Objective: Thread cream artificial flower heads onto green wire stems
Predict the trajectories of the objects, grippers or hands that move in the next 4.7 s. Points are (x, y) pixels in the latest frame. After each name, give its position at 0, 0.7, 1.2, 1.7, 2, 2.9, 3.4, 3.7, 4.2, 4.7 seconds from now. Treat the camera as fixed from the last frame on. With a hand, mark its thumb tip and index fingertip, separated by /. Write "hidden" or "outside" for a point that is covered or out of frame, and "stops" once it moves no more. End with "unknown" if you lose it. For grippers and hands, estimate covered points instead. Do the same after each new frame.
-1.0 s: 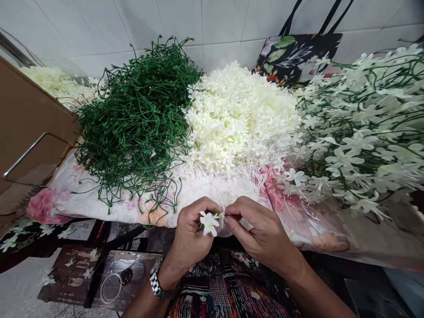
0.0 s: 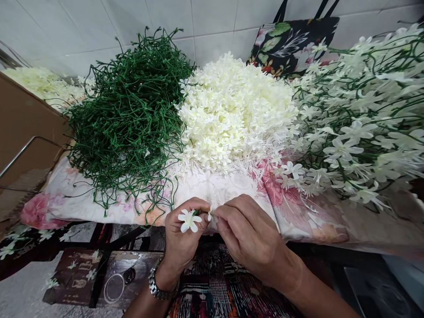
green wire stem with a cream flower: (190, 220) (192, 222) (192, 217) (199, 220) (187, 220) (199, 228) (205, 221) (204, 220) (197, 217) (202, 221)
cream flower head: (209, 216) (211, 216) (214, 216) (213, 216) (220, 211) (213, 218) (211, 213) (209, 213) (210, 212) (214, 214)
left hand: (210, 215)/(209, 212) (210, 216)/(210, 216) (212, 214)/(208, 216) (214, 217)/(213, 218) (203, 212)/(213, 210) (205, 222)/(215, 227) (204, 220)/(213, 226) (201, 222)/(210, 223) (203, 220)/(208, 224) (205, 220)/(213, 226)
right hand: (220, 218)/(213, 222) (220, 216)/(216, 224) (213, 225)/(209, 202) (220, 217)/(215, 220) (224, 209)/(225, 215) (222, 217)/(217, 224) (219, 212)/(214, 218) (218, 211)/(213, 217) (214, 216)/(211, 209) (222, 213)/(215, 218)

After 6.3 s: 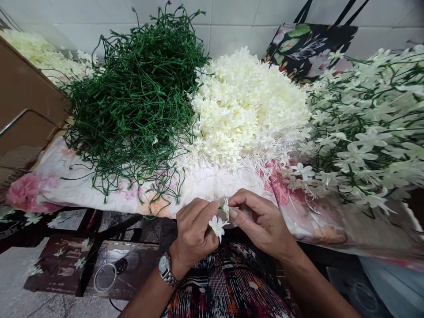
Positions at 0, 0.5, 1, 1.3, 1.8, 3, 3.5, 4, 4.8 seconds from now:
green wire stem with a cream flower: (217, 226) (218, 225) (215, 218) (215, 215) (204, 208) (204, 220) (207, 221) (210, 214) (215, 211)
left hand: (211, 216)/(223, 207) (211, 217)/(224, 209) (206, 218)/(222, 211) (205, 218)/(220, 210) (216, 209)/(215, 219) (216, 214)/(223, 224) (216, 219)/(219, 230) (215, 216)/(220, 222) (213, 215)/(221, 219)
right hand: (232, 211)/(230, 211) (233, 206)/(229, 210) (230, 204)/(225, 209) (227, 202)/(222, 207) (231, 205)/(222, 208) (239, 215)/(229, 220) (234, 215)/(226, 222) (230, 209)/(224, 216) (229, 206)/(225, 212)

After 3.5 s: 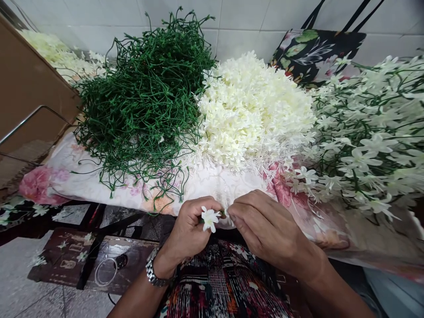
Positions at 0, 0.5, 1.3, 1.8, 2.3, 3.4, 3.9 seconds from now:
green wire stem with a cream flower: (210, 218) (212, 212) (218, 210) (220, 211) (213, 212) (211, 218) (213, 211)
cream flower head: (227, 211) (223, 207) (225, 204) (227, 207) (224, 207) (225, 206) (221, 202)
left hand: (219, 216)/(222, 228) (217, 214)/(222, 220) (215, 213)/(224, 217) (217, 214)/(223, 221) (215, 212)/(222, 220) (216, 211)/(227, 211) (209, 211)/(222, 208)
right hand: (237, 214)/(229, 219) (233, 208)/(227, 214) (232, 205)/(228, 210) (233, 205)/(229, 211) (233, 209)/(225, 212) (235, 205)/(228, 210) (229, 200)/(224, 205)

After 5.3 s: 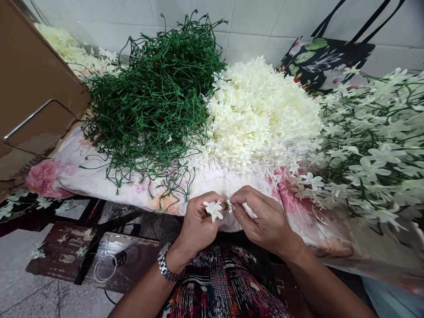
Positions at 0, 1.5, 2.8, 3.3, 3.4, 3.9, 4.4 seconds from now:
green wire stem with a cream flower: (214, 210) (212, 217) (205, 208) (206, 212) (207, 213) (213, 212) (220, 211)
cream flower head: (229, 205) (231, 204) (232, 207) (230, 207) (232, 207) (230, 203) (247, 211)
left hand: (222, 208)/(224, 218) (224, 203)/(230, 213) (229, 205)/(221, 217) (224, 211)/(223, 220) (223, 211)/(223, 222) (227, 208)/(223, 220) (235, 207)/(235, 218)
right hand: (237, 203)/(232, 208) (240, 203)/(233, 207) (242, 206)/(233, 209) (242, 209)/(233, 213) (242, 208)/(233, 213) (239, 205)/(231, 210) (249, 210)/(235, 201)

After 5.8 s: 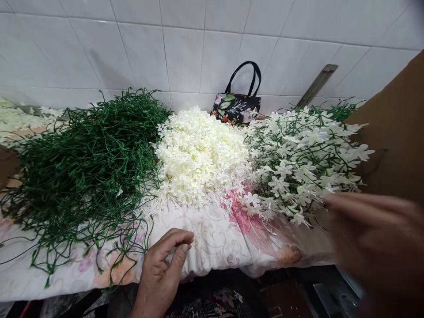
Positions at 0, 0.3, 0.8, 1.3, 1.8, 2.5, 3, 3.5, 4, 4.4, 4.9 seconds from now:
left hand: (188, 243)/(194, 243) (179, 227)/(188, 229) (177, 185)/(186, 188) (172, 233)/(186, 222) (184, 227)/(192, 232) (181, 236)/(185, 242) (187, 244)/(192, 248) (187, 244)/(191, 239) (192, 245)/(194, 246) (192, 248)/(198, 252) (189, 248)/(194, 253)
right hand: (290, 213)/(284, 204) (227, 204)/(225, 209) (225, 206)/(225, 214) (220, 210)/(218, 218) (213, 217)/(214, 226) (210, 231)/(203, 238) (205, 235)/(199, 246) (206, 236)/(200, 245) (204, 241)/(199, 250) (204, 246)/(199, 252) (197, 253)/(192, 239)

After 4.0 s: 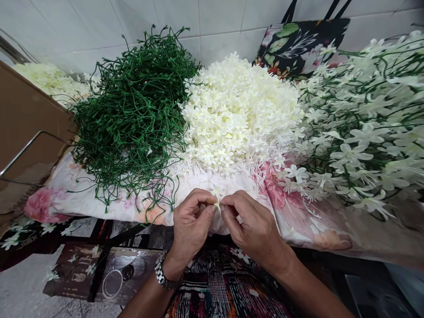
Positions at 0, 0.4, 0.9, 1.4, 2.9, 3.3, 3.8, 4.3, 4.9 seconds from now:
cream flower head: (218, 205) (219, 209) (218, 207) (232, 196) (226, 199) (226, 199) (231, 200) (221, 216) (218, 223)
green wire stem: hidden hidden hidden hidden (127, 167) (139, 178) (181, 201) (211, 218) (207, 224)
left hand: (214, 206)/(216, 207) (214, 208)/(220, 212) (211, 207)/(215, 213) (167, 200)/(174, 204) (124, 150)/(125, 158) (136, 175)/(135, 184) (176, 200)/(178, 213) (215, 218)/(215, 218) (211, 219)/(218, 225)
right hand: (227, 204)/(221, 211) (227, 208)/(221, 213) (219, 214)/(214, 200) (237, 197)/(235, 199) (231, 203)/(228, 202) (231, 203)/(227, 203) (237, 199)/(236, 204) (227, 213)/(225, 219) (225, 220)/(221, 227)

